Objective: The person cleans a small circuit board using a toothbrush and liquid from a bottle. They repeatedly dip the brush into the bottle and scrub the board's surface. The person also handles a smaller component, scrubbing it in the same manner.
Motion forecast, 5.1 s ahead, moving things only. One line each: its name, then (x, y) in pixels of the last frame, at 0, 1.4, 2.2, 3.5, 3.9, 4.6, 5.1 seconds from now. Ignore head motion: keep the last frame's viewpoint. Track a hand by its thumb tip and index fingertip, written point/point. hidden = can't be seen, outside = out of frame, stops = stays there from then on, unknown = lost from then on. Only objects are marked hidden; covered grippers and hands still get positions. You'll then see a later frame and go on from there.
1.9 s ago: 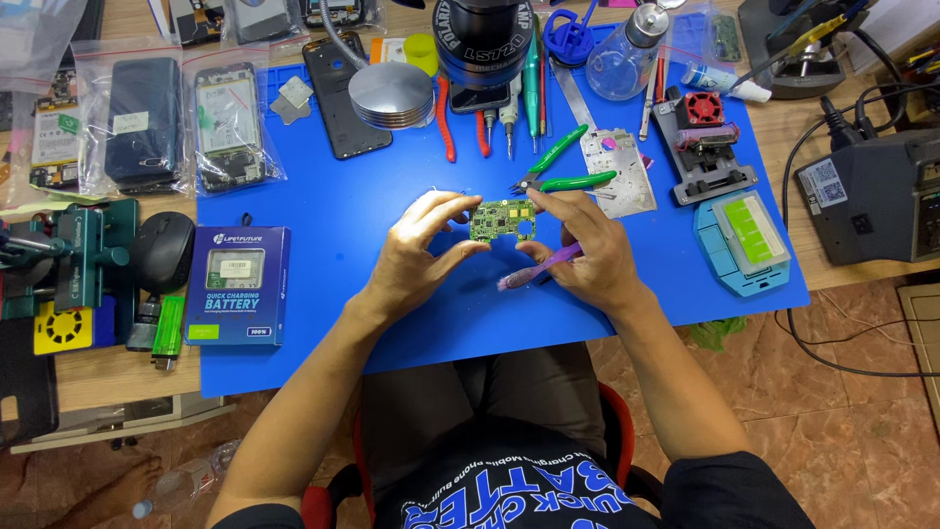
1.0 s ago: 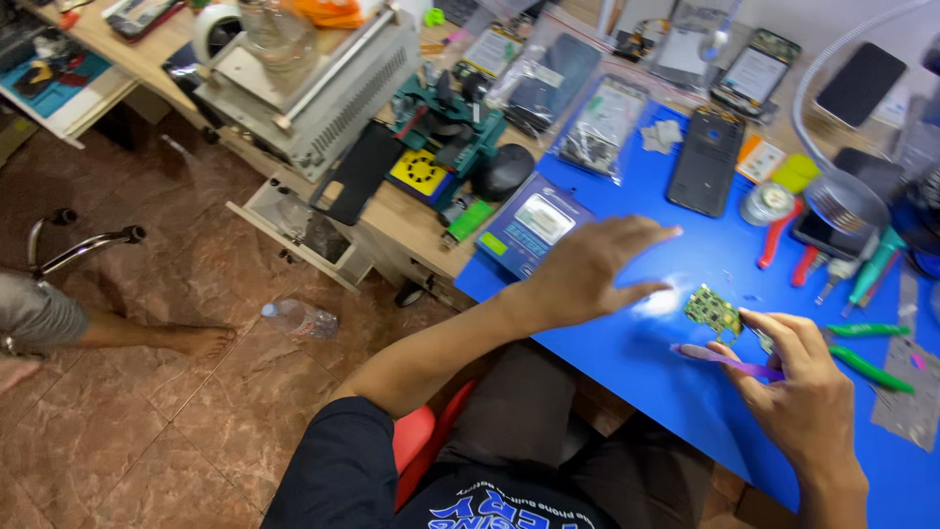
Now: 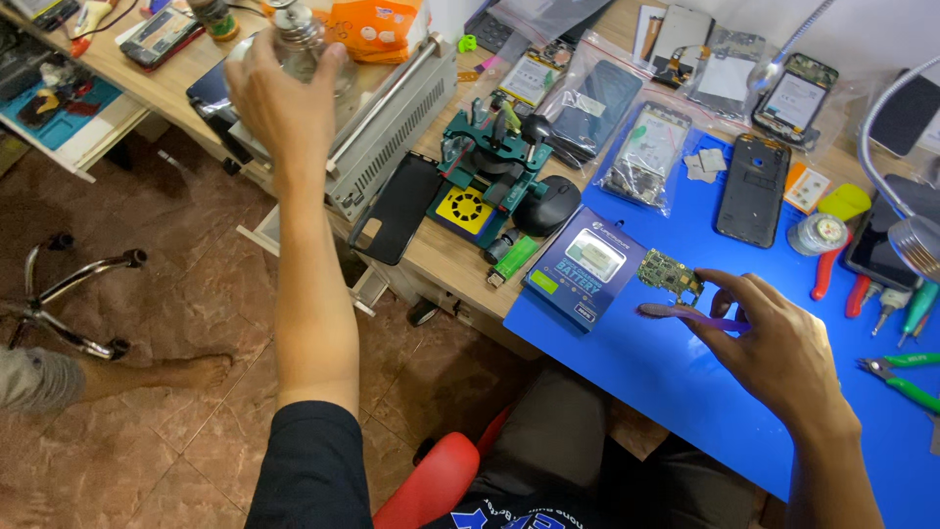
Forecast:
small green circuit board: (670, 275) (510, 281) (510, 281) (498, 264) stops
purple toothbrush: (701, 317) (563, 185) (549, 190) (551, 278) (536, 290) (537, 280) (552, 259)
clear glass dispenser bottle with metal pump top: (300, 56) (475, 196) stops
left hand: (341, 49)/(276, 28) (495, 224)/(440, 157) (473, 187)/(459, 156) (498, 287)/(473, 266) (497, 287)/(473, 267) (497, 286)/(468, 269) (499, 286)/(466, 276)
right hand: (680, 320)/(696, 276) (577, 202)/(568, 185) (562, 197)/(552, 189) (561, 283)/(561, 280) (544, 295)/(546, 293) (543, 284)/(545, 284) (557, 263)/(563, 267)

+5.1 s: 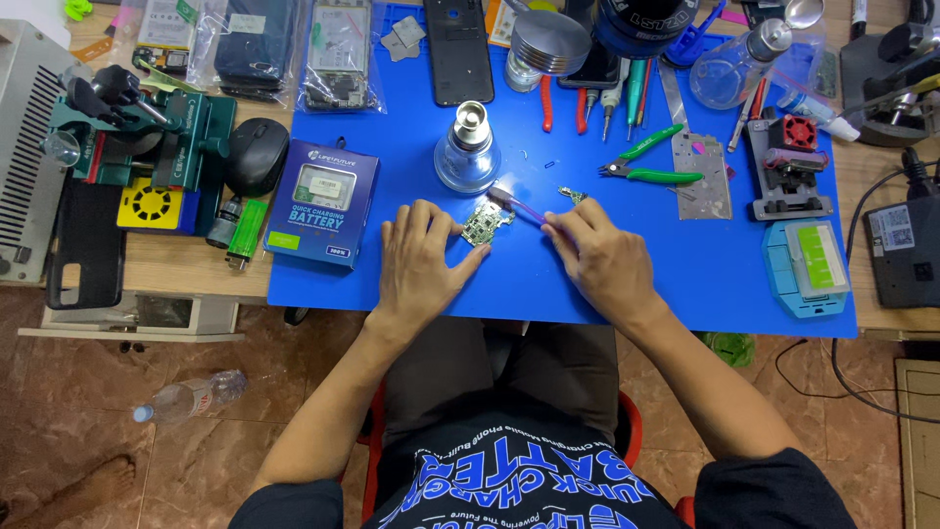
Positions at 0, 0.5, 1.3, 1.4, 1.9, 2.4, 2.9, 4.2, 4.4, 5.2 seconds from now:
purple toothbrush: (543, 220) (534, 245) (537, 147) (537, 146) (553, 181) (522, 262) (526, 243) (546, 249) (547, 254) (529, 236)
left hand: (488, 248)/(454, 238) (488, 250)/(454, 239) (490, 253)/(452, 236) (490, 252)/(452, 235) (487, 252)/(460, 222) (479, 263)/(461, 232) (483, 249)/(463, 231) (490, 252)/(489, 239) stops
right hand: (548, 225)/(554, 229) (543, 252)/(547, 254) (546, 154)/(546, 147) (546, 153)/(545, 149) (561, 187)/(562, 183) (528, 266)/(530, 265) (530, 246)/(535, 246) (554, 253)/(556, 254) (554, 259)/(556, 260) (534, 240)/(537, 241)

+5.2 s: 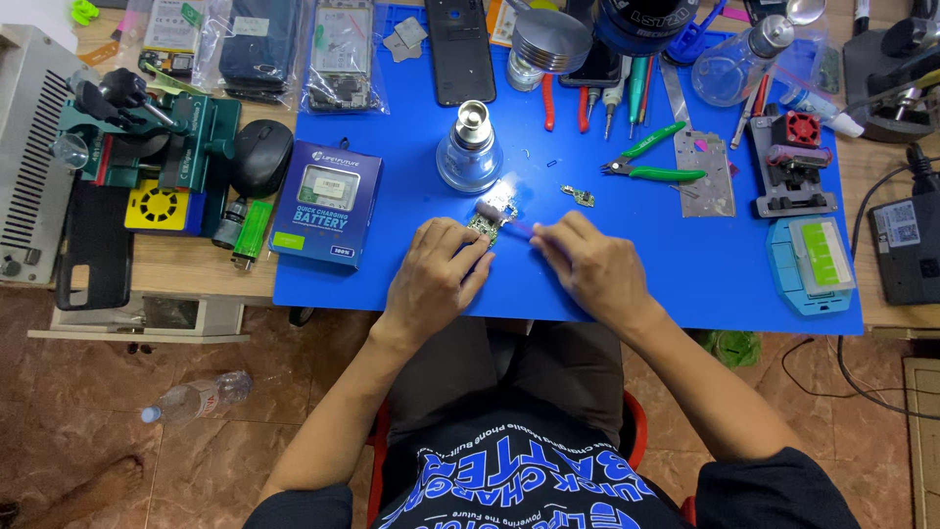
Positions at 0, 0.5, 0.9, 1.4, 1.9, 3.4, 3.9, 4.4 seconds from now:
purple toothbrush: (532, 235) (538, 145) (537, 146) (520, 253) (528, 247) (538, 233) (547, 242) (530, 235)
left hand: (490, 252)/(487, 240) (487, 253)/(485, 239) (466, 237)/(461, 224) (426, 236)/(445, 227) (427, 240)/(452, 225) (444, 244)/(468, 230) (448, 243)/(469, 230) (467, 255)/(482, 241)
right hand: (537, 240)/(540, 240) (545, 153)/(547, 147) (547, 154)/(546, 150) (526, 255)/(530, 253) (534, 249)/(538, 251) (546, 231)/(551, 235) (555, 244)/(559, 247) (535, 233)/(543, 234)

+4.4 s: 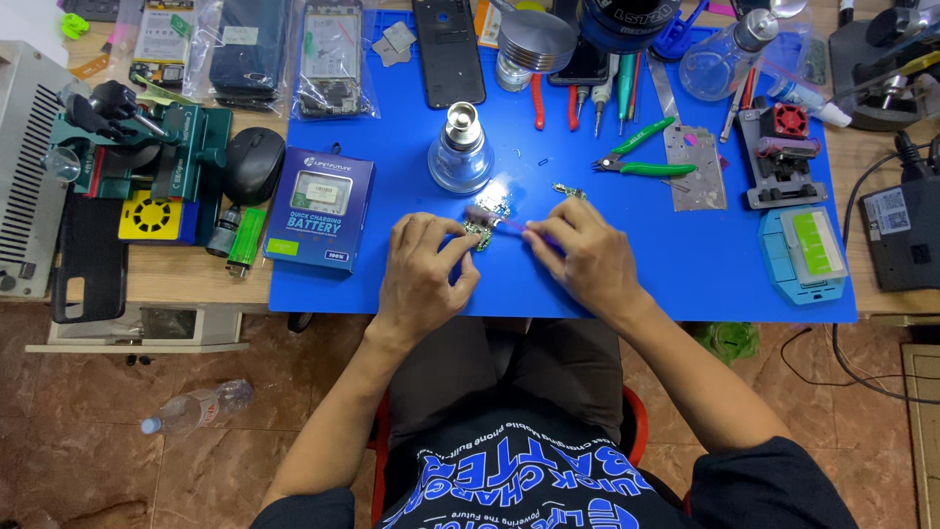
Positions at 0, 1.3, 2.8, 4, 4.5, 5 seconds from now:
purple toothbrush: (524, 232) (524, 239) (531, 235) (532, 143) (548, 170) (532, 227)
left hand: (463, 253)/(476, 239) (437, 246)/(469, 218) (449, 249)/(477, 210) (458, 246)/(478, 211) (441, 234)/(462, 203) (456, 242)/(471, 212)
right hand: (529, 231)/(538, 231) (529, 238)/(537, 242) (533, 233)/(541, 235) (544, 147)/(541, 147) (558, 175)/(557, 169) (538, 228)/(542, 228)

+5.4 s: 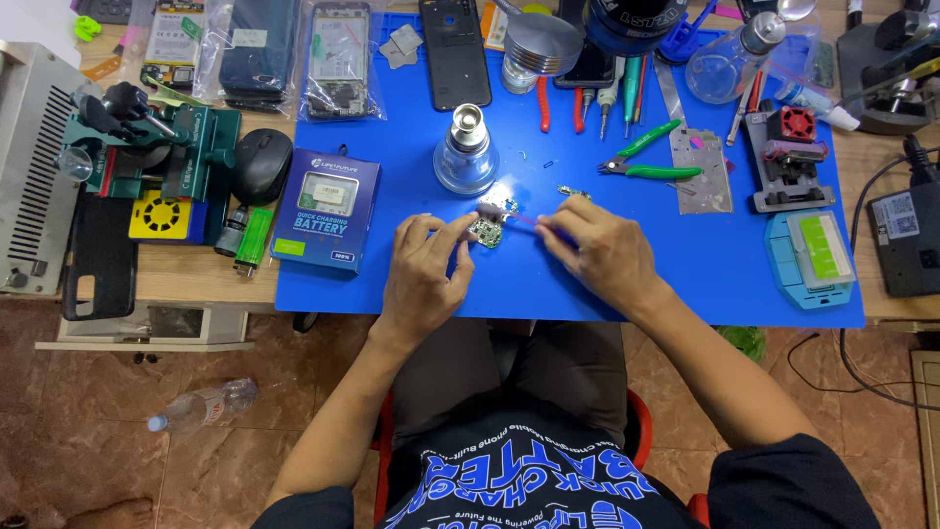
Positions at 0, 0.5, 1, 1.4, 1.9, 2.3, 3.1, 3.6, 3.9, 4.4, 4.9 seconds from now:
small green circuit board: (491, 225) (492, 224) (491, 226) (492, 215) (493, 221) (494, 219) (493, 222) (481, 241) (481, 232) (490, 226) (487, 224)
purple toothbrush: (535, 225) (541, 219) (545, 225) (528, 253) (551, 241) (541, 249) (540, 218) (533, 232) (553, 218) (566, 226) (563, 225)
left hand: (462, 244)/(475, 214) (462, 244)/(477, 215) (462, 244)/(476, 217) (458, 240)/(474, 207) (456, 240)/(473, 203) (455, 240)/(473, 207) (465, 245)/(480, 215) (445, 235)/(463, 202) (482, 258)/(475, 194) (481, 244)/(482, 192) (477, 238)/(476, 186)
right hand: (543, 226)/(550, 231) (547, 222)/(555, 227) (551, 229)/(558, 232) (537, 253)/(543, 257) (558, 244)/(563, 248) (547, 250)/(553, 253) (547, 216)/(554, 225) (541, 231)/(546, 236) (559, 221)/(563, 223) (572, 229)/(576, 229) (570, 227)/(576, 233)

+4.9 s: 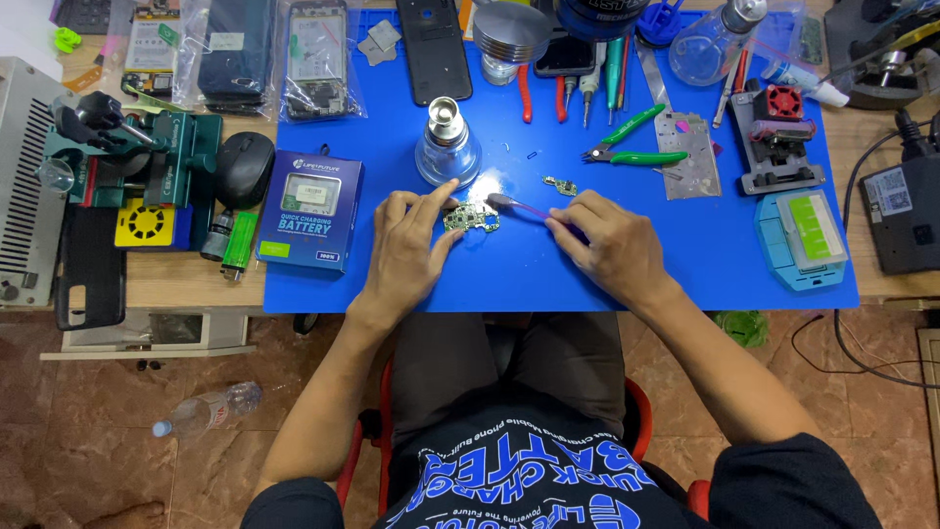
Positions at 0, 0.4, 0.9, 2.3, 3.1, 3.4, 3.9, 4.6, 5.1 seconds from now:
purple toothbrush: (545, 216) (549, 228) (528, 226) (527, 214) (533, 231) (539, 206) (540, 211) (562, 157) (524, 127)
left hand: (461, 233)/(456, 180) (458, 232)/(457, 186) (502, 259)/(496, 232) (502, 279)/(484, 236) (489, 243)/(469, 229) (487, 241)/(475, 235) (488, 240)/(476, 234) (479, 236)/(469, 221) (441, 170)/(418, 143)
right hand: (552, 217)/(559, 223) (554, 229)/(562, 235) (534, 228)/(537, 228) (534, 218)/(544, 221) (538, 234)/(544, 234) (546, 208)/(559, 212) (546, 212)/(560, 219) (564, 177)/(573, 158) (536, 138)/(532, 127)

